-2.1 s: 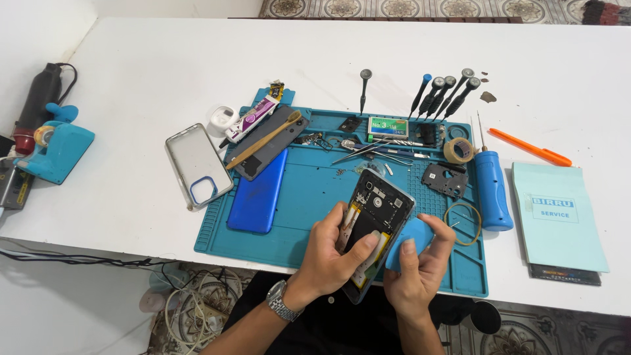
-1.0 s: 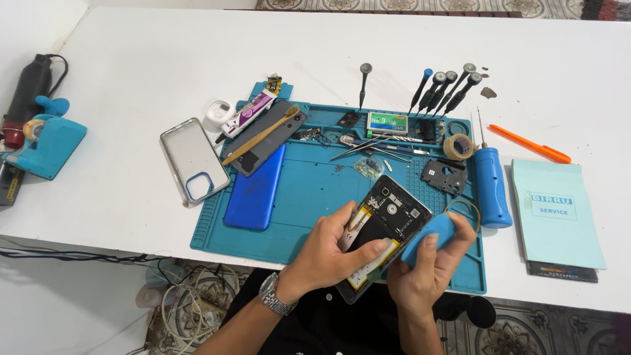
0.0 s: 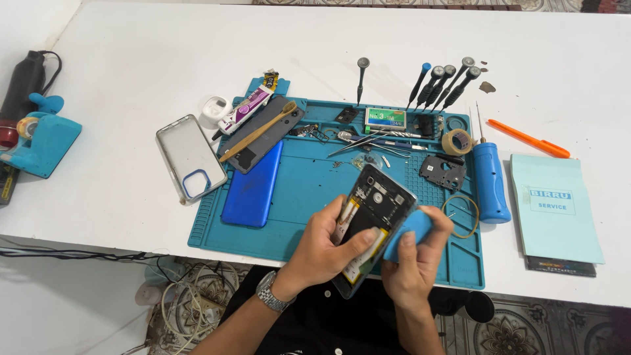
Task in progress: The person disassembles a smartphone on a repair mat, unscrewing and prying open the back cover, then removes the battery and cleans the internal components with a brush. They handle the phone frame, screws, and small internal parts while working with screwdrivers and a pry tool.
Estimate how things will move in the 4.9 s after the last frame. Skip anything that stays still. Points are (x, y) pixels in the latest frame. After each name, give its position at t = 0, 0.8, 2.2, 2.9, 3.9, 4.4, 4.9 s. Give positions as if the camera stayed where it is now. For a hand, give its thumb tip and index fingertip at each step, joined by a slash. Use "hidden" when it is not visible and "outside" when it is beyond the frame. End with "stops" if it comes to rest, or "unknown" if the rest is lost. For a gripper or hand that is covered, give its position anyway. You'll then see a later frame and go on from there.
opened smartphone with exposed battery: (371, 230) (295, 187) (310, 210) (319, 214) (317, 209) (315, 202) (315, 204)
blue plastic pry card: (408, 234) (360, 248) (365, 220) (369, 227) hidden hidden hidden
left hand: (373, 235)/(369, 219) (306, 186)/(312, 172) (311, 199)/(322, 202) (329, 210)/(327, 192) (328, 203)/(327, 194) (323, 197)/(322, 187) (321, 197)/(323, 186)
right hand: (409, 232)/(422, 210) (348, 240)/(353, 218) (380, 227)/(405, 210) (374, 232)/(383, 211) (358, 245)/(357, 219) (338, 314)/(348, 317) (318, 312)/(317, 269)

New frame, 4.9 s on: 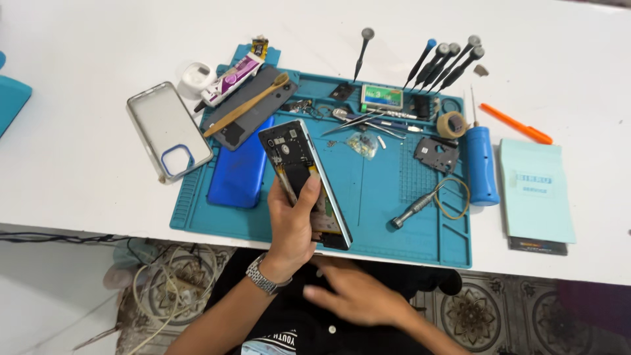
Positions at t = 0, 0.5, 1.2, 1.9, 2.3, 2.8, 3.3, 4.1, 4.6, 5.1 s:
opened smartphone with exposed battery: (306, 184) (315, 188) (315, 203) (308, 194) (323, 187) (316, 188) (328, 196) (319, 191) (352, 165) (362, 167)
clear patterned plastic pick: (363, 144) (363, 144) (351, 151) (339, 158) (356, 148) (351, 153) (373, 141) (366, 156) (376, 144) (386, 133)
metal tweezers: (351, 123) (351, 123) (351, 127) hidden hidden hidden hidden (353, 146) stops
left hand: (313, 177)/(313, 166) (309, 180)/(324, 169) (317, 188)/(328, 184) (312, 189)/(314, 181) (331, 178)/(331, 169) (321, 178)/(324, 169) (342, 187)/(338, 178) (329, 180)/(329, 175) (358, 186)/(328, 168) (362, 184)/(336, 174)
right hand: (305, 292)/(303, 249) (401, 210)/(405, 179) (377, 140)/(385, 138) (355, 158)/(348, 159) (368, 149)/(361, 148) (366, 150)/(357, 150) (369, 145)/(359, 163) (357, 159)/(353, 169) (377, 146)/(365, 144) (383, 142)/(376, 149)

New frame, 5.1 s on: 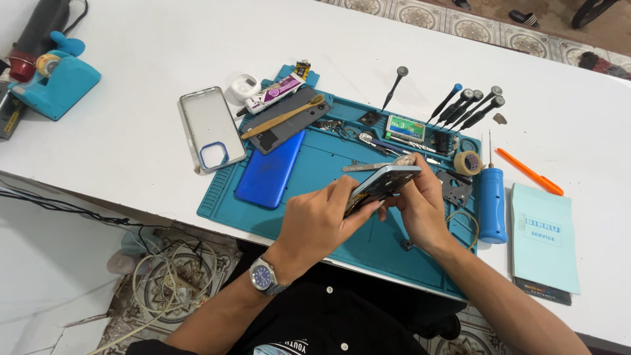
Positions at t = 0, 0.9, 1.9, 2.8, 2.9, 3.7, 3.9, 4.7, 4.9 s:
opened smartphone with exposed battery: (378, 189) (337, 213) (331, 217) (337, 226) (339, 227) (337, 203) (335, 194) (334, 183) (332, 191)
clear patterned plastic pick: (404, 161) (402, 190) (412, 181) (412, 173) (412, 173) (398, 168) (396, 166) (384, 160) (384, 160)
left hand: (376, 205)/(353, 191) (338, 194)/(344, 184) (342, 200)/(338, 185) (351, 212)/(348, 191) (353, 212)/(350, 189) (331, 186)/(333, 175) (308, 176)/(335, 166) (282, 172)/(311, 158) (301, 197)/(288, 161)
right hand: (401, 170)/(392, 175) (374, 194)/(373, 212) (355, 190)/(352, 209) (370, 180)/(358, 193) (371, 182)/(358, 193) (365, 172)/(369, 166) (369, 169)/(368, 159) (348, 229)/(358, 173) (354, 231)/(350, 174)

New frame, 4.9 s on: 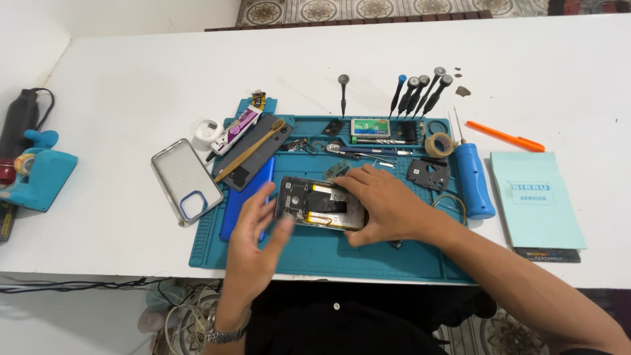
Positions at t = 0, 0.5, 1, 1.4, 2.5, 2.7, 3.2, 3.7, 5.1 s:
opened smartphone with exposed battery: (321, 204) (327, 210) (324, 211) (327, 209) (325, 209) (325, 209) (324, 212) (317, 218) (320, 216)
left hand: (288, 221)/(271, 186) (320, 240)/(287, 180) (319, 241)/(291, 186) (323, 245)/(295, 184) (321, 242)/(291, 185) (321, 243)/(293, 192) (315, 249)/(292, 185) (310, 253)/(282, 235) (317, 240)/(295, 230)
right hand: (353, 237)/(335, 182) (366, 238)/(365, 184) (366, 242)/(362, 188) (360, 237)/(339, 191) (354, 234)/(341, 197) (354, 232)/(342, 199) (359, 231)/(343, 193) (349, 244)/(331, 201) (351, 223)/(325, 201)

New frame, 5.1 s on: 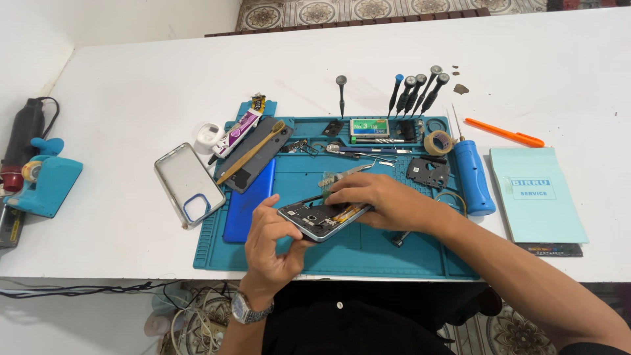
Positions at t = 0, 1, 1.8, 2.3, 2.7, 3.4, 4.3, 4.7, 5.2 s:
opened smartphone with exposed battery: (321, 216) (318, 216) (350, 220) (352, 229) (340, 230) (321, 227) (298, 197) (299, 195) (299, 204)
left hand: (320, 240)/(297, 230) (326, 236)/(293, 235) (365, 279)/(333, 261) (357, 265)/(355, 262) (326, 250)/(331, 256) (305, 242)/(311, 248) (277, 214)/(263, 205) (280, 221)/(266, 210) (294, 233)/(267, 207)
right hand: (353, 223)/(327, 202) (349, 227)/(323, 202) (351, 281)/(367, 272) (343, 289)/(367, 250) (335, 275)/(332, 246) (330, 260)/(321, 206) (336, 226)/(351, 211) (337, 239)/(340, 172) (337, 244)/(334, 172)

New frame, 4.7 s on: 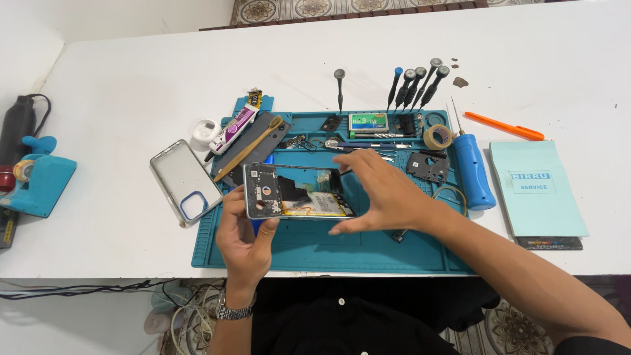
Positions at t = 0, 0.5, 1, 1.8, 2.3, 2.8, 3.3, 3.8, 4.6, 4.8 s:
opened smartphone with exposed battery: (298, 191) (298, 201) (290, 206) (306, 207) (298, 195) (302, 196) (302, 196) (296, 196) (286, 196) (285, 194)
left hand: (279, 218)/(265, 207) (293, 229)/(265, 204) (296, 246)/(254, 219) (317, 247)/(273, 214) (306, 234)/(258, 194) (308, 232)/(264, 190) (311, 232)/(266, 193) (292, 227)/(265, 188) (260, 205)/(253, 197) (258, 201)/(254, 190)
right hand: (337, 235)/(339, 168) (336, 240)/(333, 168) (340, 189)/(339, 191) (347, 180)/(352, 183) (347, 190)/(354, 183) (345, 188)/(348, 186) (345, 188)/(345, 187) (345, 209)/(343, 179) (349, 218)/(335, 204) (347, 214)/(332, 200)

